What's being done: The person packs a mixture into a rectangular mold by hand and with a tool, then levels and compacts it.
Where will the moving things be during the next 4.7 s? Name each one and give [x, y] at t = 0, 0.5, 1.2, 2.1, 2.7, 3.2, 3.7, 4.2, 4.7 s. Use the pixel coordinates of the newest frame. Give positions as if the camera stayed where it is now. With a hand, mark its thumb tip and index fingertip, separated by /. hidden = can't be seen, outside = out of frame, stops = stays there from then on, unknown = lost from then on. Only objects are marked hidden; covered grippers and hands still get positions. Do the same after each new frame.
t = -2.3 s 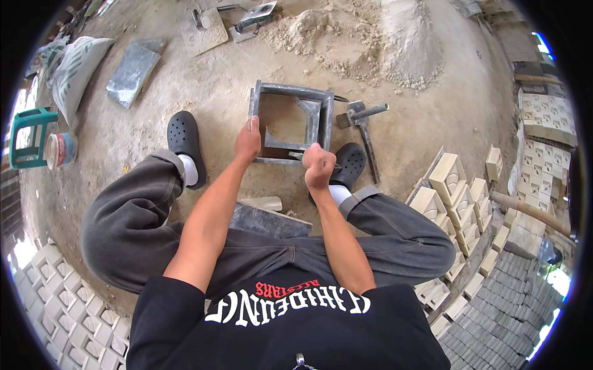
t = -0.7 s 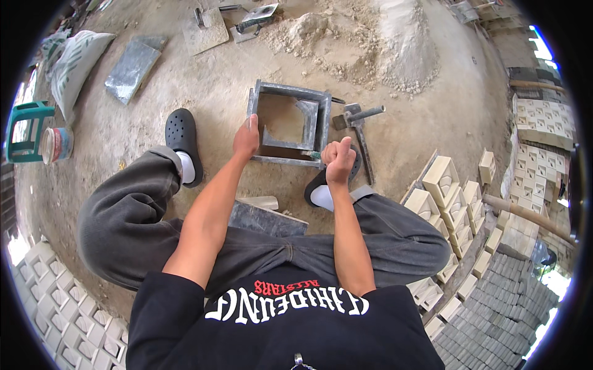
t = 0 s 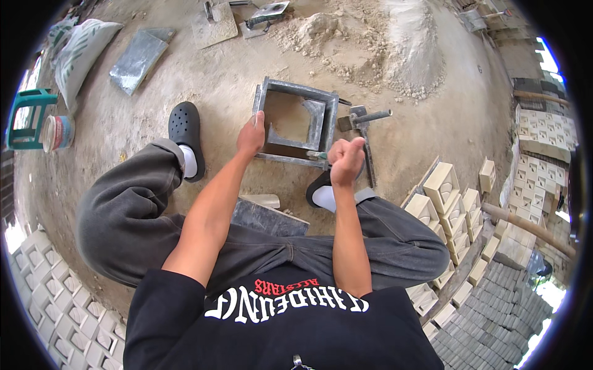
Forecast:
small green-handled brush: [322, 155] [320, 155] [322, 158] [311, 153] [307, 151] [300, 151] [299, 156] [311, 156] [323, 154]
right hand: [359, 137]/[341, 162] [359, 139]/[340, 161] [360, 137]/[342, 162] [339, 143]/[325, 165] [336, 143]/[323, 164] [320, 147]/[312, 169] [321, 140]/[314, 165] [330, 139]/[325, 161] [341, 140]/[336, 162]

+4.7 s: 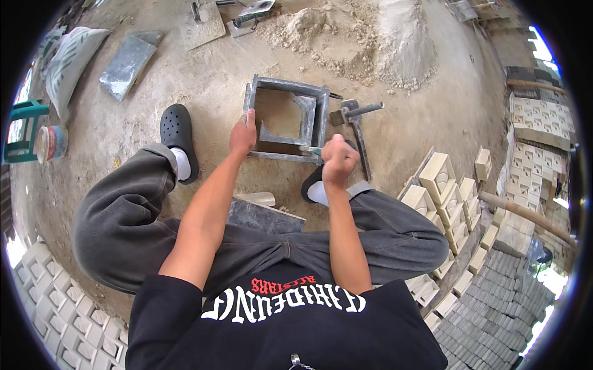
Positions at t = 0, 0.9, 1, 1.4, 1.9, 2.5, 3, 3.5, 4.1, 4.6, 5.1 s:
small green-handled brush: [316, 151] [315, 150] [310, 152] [310, 152] [317, 152] [310, 151] [301, 150] [304, 152] [306, 152] [301, 153] [308, 152]
right hand: [333, 135]/[329, 157] [334, 131]/[331, 156] [328, 132]/[327, 156] [329, 133]/[328, 156] [340, 136]/[334, 157] [330, 135]/[326, 157] [313, 136]/[312, 156] [324, 138]/[319, 160] [326, 137]/[323, 159] [318, 137]/[316, 156] [324, 137]/[326, 157]

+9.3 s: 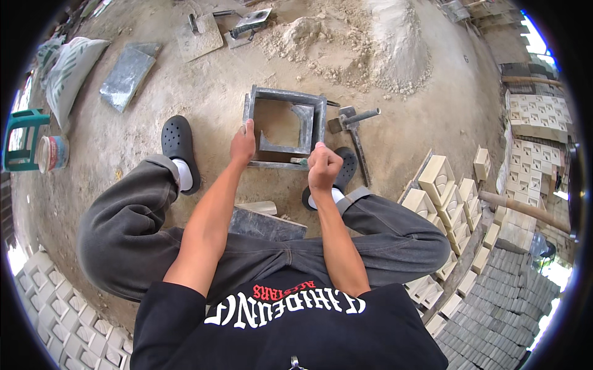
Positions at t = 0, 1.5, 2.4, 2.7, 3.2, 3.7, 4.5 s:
small green-handled brush: [303, 162] [326, 151] [319, 150] [320, 152] [316, 150] [318, 153] [320, 155]
right hand: [321, 146]/[318, 166] [359, 134]/[349, 158] [339, 134]/[334, 153] [340, 138]/[336, 157] [327, 130]/[326, 150] stops

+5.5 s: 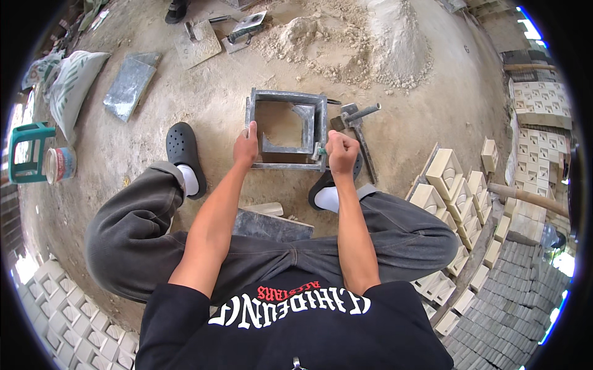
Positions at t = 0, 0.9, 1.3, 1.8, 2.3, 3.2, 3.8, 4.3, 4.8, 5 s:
small green-handled brush: [321, 151] [323, 151] [319, 154] [326, 146] [325, 135] [325, 123] [324, 115] [322, 108] stops
right hand: [335, 135]/[336, 154] [337, 133]/[340, 156] [330, 136]/[332, 155] [334, 127]/[335, 144] [339, 112]/[338, 128] [329, 101]/[335, 119] [329, 93]/[333, 111] [333, 80]/[338, 103] [321, 79]/[329, 97] [324, 84]/[332, 100]

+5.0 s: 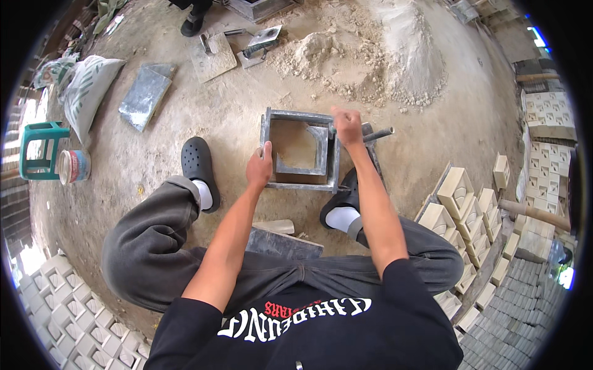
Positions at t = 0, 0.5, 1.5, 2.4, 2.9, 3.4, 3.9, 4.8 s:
small green-handled brush: [334, 129] [333, 125] [332, 126] [344, 124] [329, 123] [325, 118] [327, 122] [313, 123]
right hand: [332, 105]/[340, 122] [339, 100]/[344, 119] [335, 103]/[344, 122] [342, 103]/[340, 123] [352, 94]/[347, 116] [339, 91]/[341, 115] [340, 99]/[340, 117] [328, 97]/[331, 116]

